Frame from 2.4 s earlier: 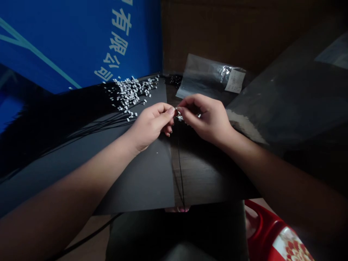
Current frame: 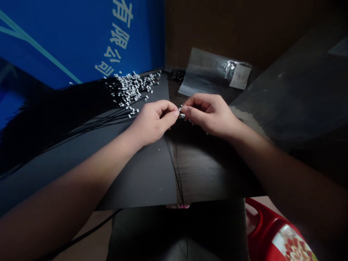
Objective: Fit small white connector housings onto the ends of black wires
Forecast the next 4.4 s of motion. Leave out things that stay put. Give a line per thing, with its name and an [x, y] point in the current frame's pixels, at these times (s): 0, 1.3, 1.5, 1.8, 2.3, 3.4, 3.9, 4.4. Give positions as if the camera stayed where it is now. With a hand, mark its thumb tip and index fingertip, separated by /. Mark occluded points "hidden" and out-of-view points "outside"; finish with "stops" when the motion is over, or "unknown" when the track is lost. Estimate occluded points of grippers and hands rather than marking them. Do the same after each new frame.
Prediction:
thin black wire: [177, 165] [171, 165] [171, 165] [169, 165] [168, 165] [171, 164] [176, 163] [177, 163]
small white connector housing: [180, 110] [179, 111] [180, 112] [179, 111] [179, 111] [179, 106] [179, 104] [176, 102]

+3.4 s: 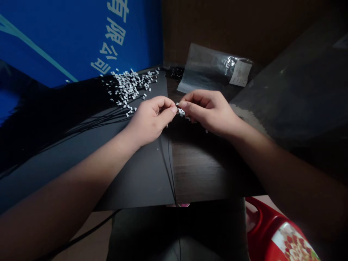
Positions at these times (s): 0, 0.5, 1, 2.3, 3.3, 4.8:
thin black wire: [170, 164] [175, 163] [176, 162] [190, 162] [193, 163] [205, 166]
left hand: [178, 111]/[174, 114] [178, 109]/[176, 113] [176, 108]/[174, 110] [176, 108]/[176, 106] [174, 106]/[174, 111] [181, 109]/[175, 116]
right hand: [175, 108]/[181, 111] [176, 107]/[177, 109] [178, 109]/[181, 111] [181, 106]/[179, 111] [180, 113]/[178, 116] [180, 116]/[180, 120]

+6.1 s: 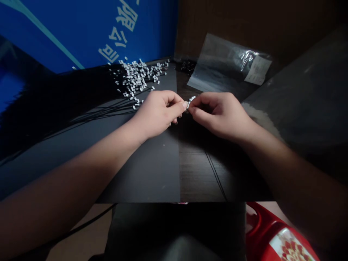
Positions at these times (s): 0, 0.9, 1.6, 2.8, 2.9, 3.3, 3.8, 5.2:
thin black wire: [213, 165] [211, 165] [210, 165] [178, 162] [172, 162] [171, 162] [172, 161] [161, 163]
left hand: [187, 106]/[184, 112] [188, 101]/[185, 110] [188, 101]/[187, 107] [189, 104]/[185, 102] [187, 106]/[186, 101] [186, 107]/[185, 94] [191, 107]/[189, 95] [186, 109]/[185, 112]
right hand: [191, 112]/[189, 116] [188, 109]/[189, 113] [188, 107]/[190, 112] [185, 104]/[186, 96] [184, 106]/[181, 97] [184, 108]/[179, 104] [185, 108]/[188, 108] [190, 106]/[191, 110]

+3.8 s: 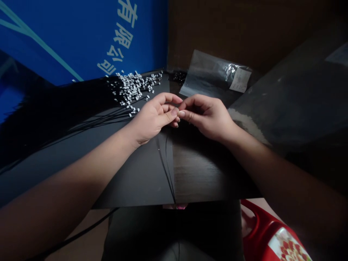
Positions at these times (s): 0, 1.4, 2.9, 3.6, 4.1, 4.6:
thin black wire: [167, 164] [157, 166] [152, 166] stops
left hand: [182, 113]/[180, 103] [178, 115]/[177, 118] [178, 116]/[176, 120] [178, 113]/[176, 118] stops
right hand: [175, 115]/[179, 114] [181, 113]/[183, 116] [182, 115]/[184, 118] [183, 113]/[186, 116] [182, 115]/[185, 118] [185, 111]/[188, 114]

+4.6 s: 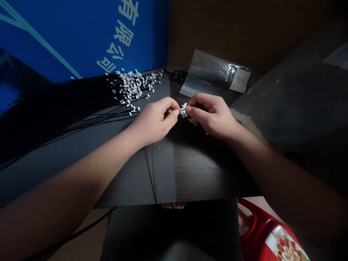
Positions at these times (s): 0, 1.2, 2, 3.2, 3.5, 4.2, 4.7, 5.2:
thin black wire: [153, 165] [146, 163] [138, 152] [90, 120] [86, 127] stops
small white connector housing: [185, 109] hidden hidden [154, 112] stops
left hand: [179, 114]/[178, 115] [181, 119]/[179, 121] [179, 114]/[177, 116] [81, 85]/[77, 89] [80, 78]/[73, 69] [226, 198]/[222, 193] [221, 194]/[216, 192] [220, 191]/[216, 190]
right hand: [186, 111]/[189, 114] [176, 115]/[186, 121] [209, 83]/[218, 91] [205, 80]/[204, 89] [203, 84]/[203, 92] [183, 85]/[182, 82] [181, 77]/[180, 78] [176, 79]/[177, 76]

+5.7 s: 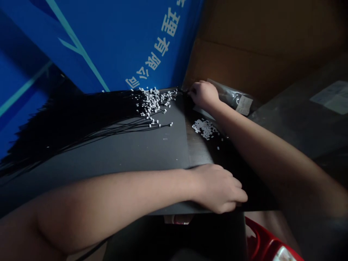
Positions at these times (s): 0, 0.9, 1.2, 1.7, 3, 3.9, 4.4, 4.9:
thin black wire: hidden hidden hidden [174, 91] [175, 90] [181, 90] [210, 74] hidden
right hand: [192, 93]/[190, 93] [195, 91]/[193, 91] [192, 97]/[189, 96] [187, 96]/[185, 96] [186, 98]/[185, 97] [202, 83]/[196, 81] [240, 37]/[240, 14] outside

